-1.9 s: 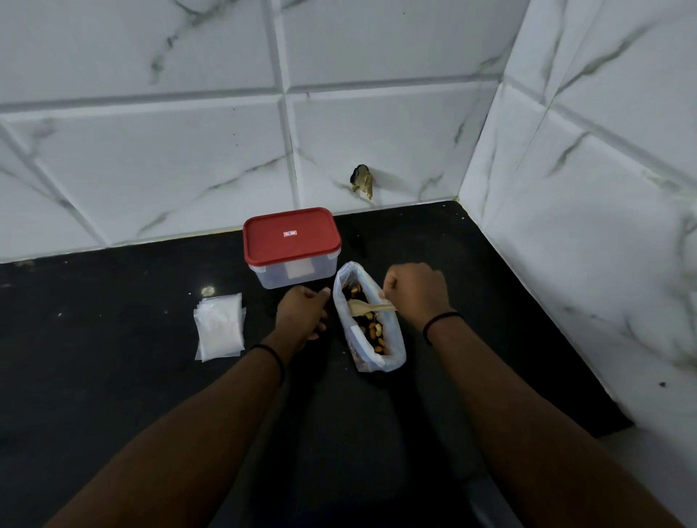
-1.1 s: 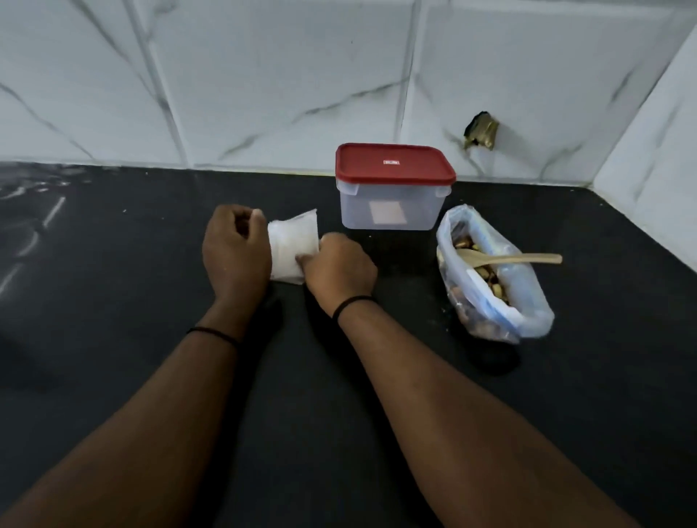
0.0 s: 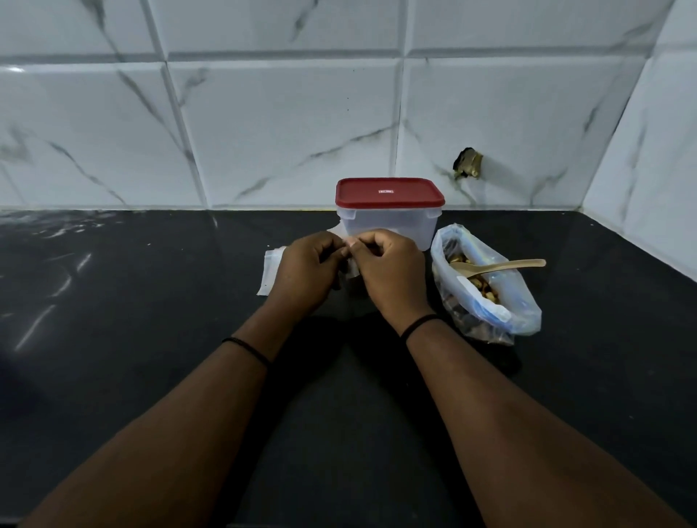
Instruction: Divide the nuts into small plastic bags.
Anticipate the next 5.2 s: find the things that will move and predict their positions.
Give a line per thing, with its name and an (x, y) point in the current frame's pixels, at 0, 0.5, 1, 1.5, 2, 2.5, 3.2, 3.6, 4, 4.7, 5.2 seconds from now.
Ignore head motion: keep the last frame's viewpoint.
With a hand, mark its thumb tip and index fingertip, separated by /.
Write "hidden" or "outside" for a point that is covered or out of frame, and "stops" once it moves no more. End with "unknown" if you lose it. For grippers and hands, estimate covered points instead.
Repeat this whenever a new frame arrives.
small wooden spoon: (497, 267) (497, 267) (497, 267) (497, 267) (497, 267) (486, 257) (462, 244) (456, 250) (470, 240) (483, 249) (492, 236)
small clear zip bag: (345, 248) (346, 252) (354, 250) (343, 261) (419, 267) (442, 267) (430, 266) (431, 267) (429, 266) (418, 259) (415, 256)
left hand: (340, 250)/(343, 262) (336, 253)/(334, 266) (369, 283)/(352, 204) (356, 268)/(354, 247) (446, 263)/(416, 248) (451, 272)/(431, 252) (434, 272)/(421, 250) (432, 273)/(420, 250) (429, 273)/(420, 250) (436, 256)/(405, 239) (430, 261)/(404, 237)
right hand: (350, 237)/(349, 244) (367, 240)/(366, 251) (371, 239)/(368, 251) (361, 255)/(337, 252) (519, 238)/(539, 237) (478, 247)/(494, 245) (457, 250)/(458, 238) (458, 252)/(451, 250) (476, 235)/(475, 234) (500, 233)/(496, 236) (523, 221)/(514, 225)

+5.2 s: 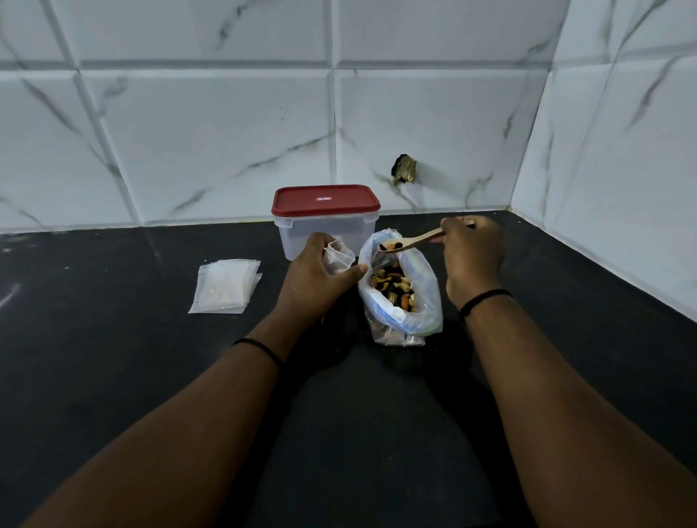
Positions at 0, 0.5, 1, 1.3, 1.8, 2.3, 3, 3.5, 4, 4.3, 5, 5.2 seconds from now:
small wooden spoon: (423, 237) (359, 231) (398, 251) (404, 257) (424, 249) (360, 237) (401, 252) (412, 259) (410, 261) (414, 262) (388, 231) (364, 232)
left hand: (365, 265)/(339, 243) (365, 266)/(344, 244) (373, 270)/(351, 250) (368, 273)/(352, 250) (369, 270)/(350, 249) (368, 267)/(346, 245) (365, 271)/(350, 250) (365, 270)/(352, 247) (365, 271)/(352, 248) (366, 270)/(354, 247) (369, 270)/(349, 247) (369, 269)/(347, 245)
right hand: (448, 222)/(441, 226) (362, 225)/(363, 222) (407, 235)/(405, 237) (418, 234)/(413, 237) (454, 228)/(445, 229) (366, 222)/(364, 221) (412, 229)/(410, 234) (431, 240)/(420, 247) (424, 238)/(418, 244) (430, 246)/(425, 247) (413, 200)/(409, 204) (369, 212)/(369, 215)

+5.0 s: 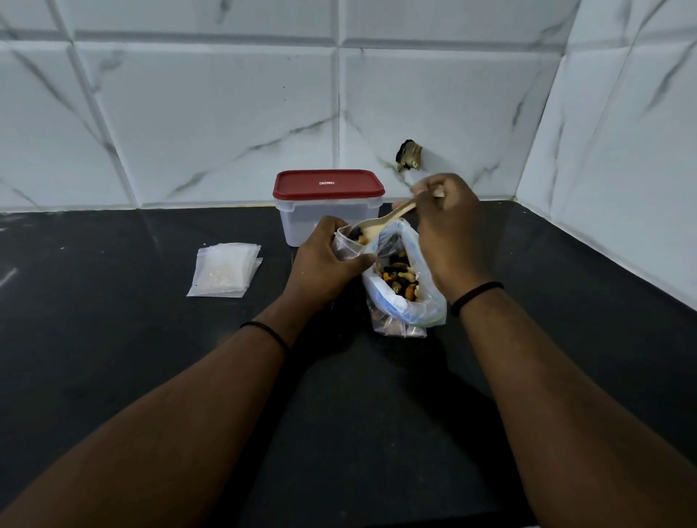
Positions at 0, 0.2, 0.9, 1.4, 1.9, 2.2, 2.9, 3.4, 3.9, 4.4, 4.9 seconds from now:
small wooden spoon: (394, 214) (370, 214) (394, 242) (408, 245) (422, 250) (418, 246) (430, 228) (365, 213) (412, 239) (414, 251) (426, 243)
right hand: (420, 182)/(416, 187) (375, 193)/(375, 197) (398, 219)/(398, 219) (425, 222)/(417, 227) (442, 228)/(432, 235) (437, 220)/(428, 225) (464, 206)/(454, 208) (376, 196)/(368, 198) (430, 210)/(422, 216) (434, 222)/(422, 227) (457, 212)/(443, 221)

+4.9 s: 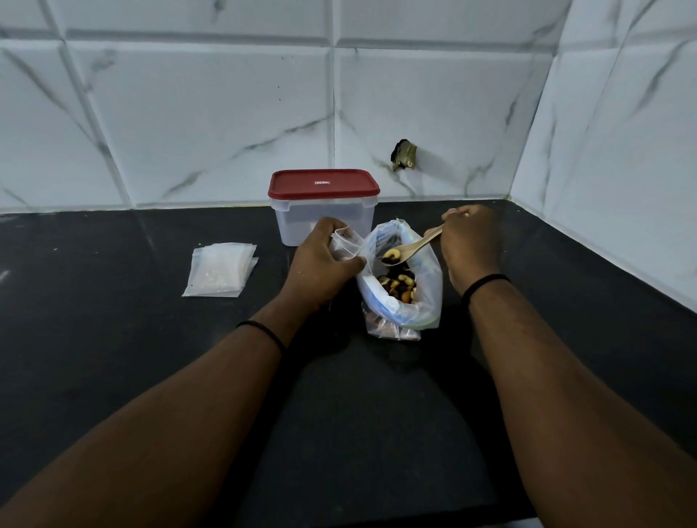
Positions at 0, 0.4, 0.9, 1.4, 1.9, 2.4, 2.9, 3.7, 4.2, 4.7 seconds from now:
small wooden spoon: (421, 242) (392, 217) (389, 196) (411, 242) (432, 249) stops
small clear zip bag: (346, 247) (347, 249) (343, 244) (331, 238) (329, 248) (347, 243) (345, 249) (174, 303) (149, 339) (121, 345)
small clear zip bag: hidden hidden hidden hidden hidden hidden hidden hidden (211, 267) (242, 211)
left hand: (363, 258)/(350, 232) (367, 256)/(350, 234) (363, 251)/(345, 228) (367, 236)/(329, 216) (312, 191)/(329, 225) (337, 215)/(339, 221) (336, 218)/(340, 225) (147, 267)/(152, 276) (105, 277)/(103, 284) (195, 217)/(206, 262)
right hand: (452, 211)/(438, 219) (422, 187)/(414, 193) (412, 167)/(405, 169) (422, 219)/(432, 223) (328, 226)/(342, 236) (368, 218)/(369, 224) (357, 219)/(365, 224) (198, 280)/(199, 273) (212, 285)/(226, 261) (263, 242)/(257, 231)

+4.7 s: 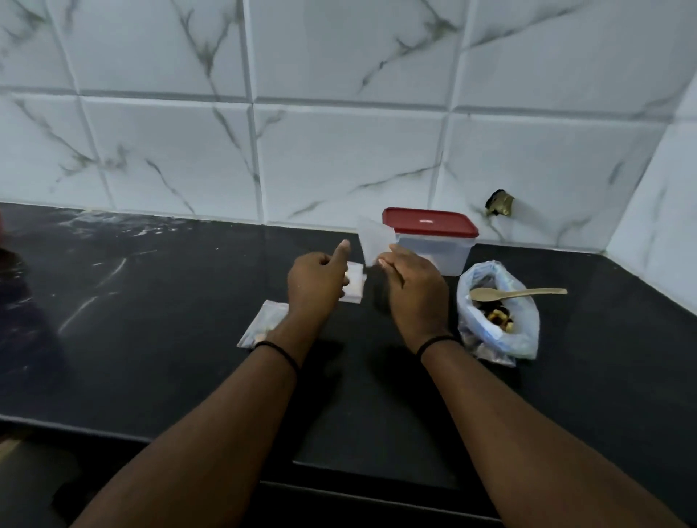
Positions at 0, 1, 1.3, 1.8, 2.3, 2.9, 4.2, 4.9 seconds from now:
small clear zip bag: (376, 241) (395, 271) (399, 258) (400, 267) (411, 265) (398, 269) (395, 277) (461, 280)
left hand: (344, 241)/(342, 274) (392, 256)/(389, 258) (387, 260)/(389, 261) (380, 264)/(387, 266) (400, 295)/(392, 233) (395, 286)/(393, 254) (413, 288)/(395, 284) (492, 288)/(461, 280)
right hand: (388, 266)/(384, 257) (396, 260)/(395, 265) (392, 266)/(388, 264) (412, 263)/(410, 270) (425, 258)/(421, 262) (415, 258)/(416, 251) (397, 265)/(398, 266) (528, 276)/(542, 274)

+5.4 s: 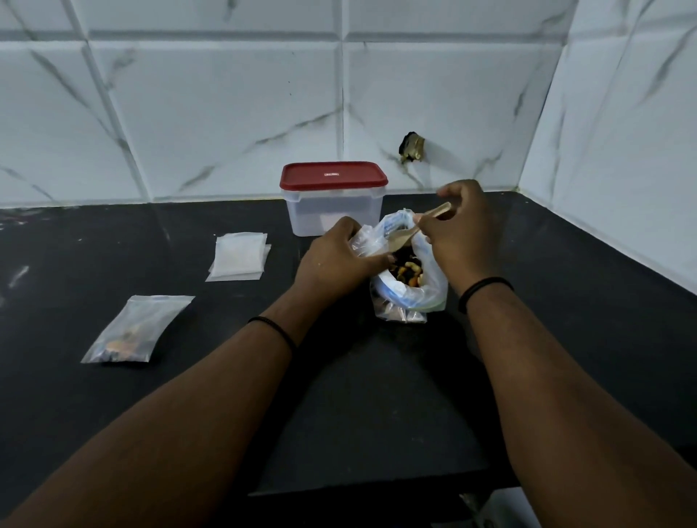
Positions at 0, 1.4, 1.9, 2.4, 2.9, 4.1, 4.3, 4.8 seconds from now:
small wooden spoon: (417, 226) hidden (409, 224) (411, 226) (423, 231) (423, 197) (425, 223) (404, 233)
small clear zip bag: (368, 242) (361, 233) (357, 233) (354, 235) (352, 235) (344, 232) (351, 240) (344, 239)
left hand: (395, 254)/(368, 240) (376, 248)/(358, 221) (373, 246)/(352, 222) (368, 248)/(350, 226) (374, 243)/(349, 224) (371, 239)/(345, 223) (373, 255)/(352, 238) (355, 250)/(346, 235)
right hand: (420, 217)/(438, 197) (420, 228)/(408, 226) (420, 209)/(410, 206) (416, 214)/(409, 215) (451, 211)/(440, 221) (456, 176)/(449, 179) (450, 201)/(442, 207) (417, 215)/(413, 219)

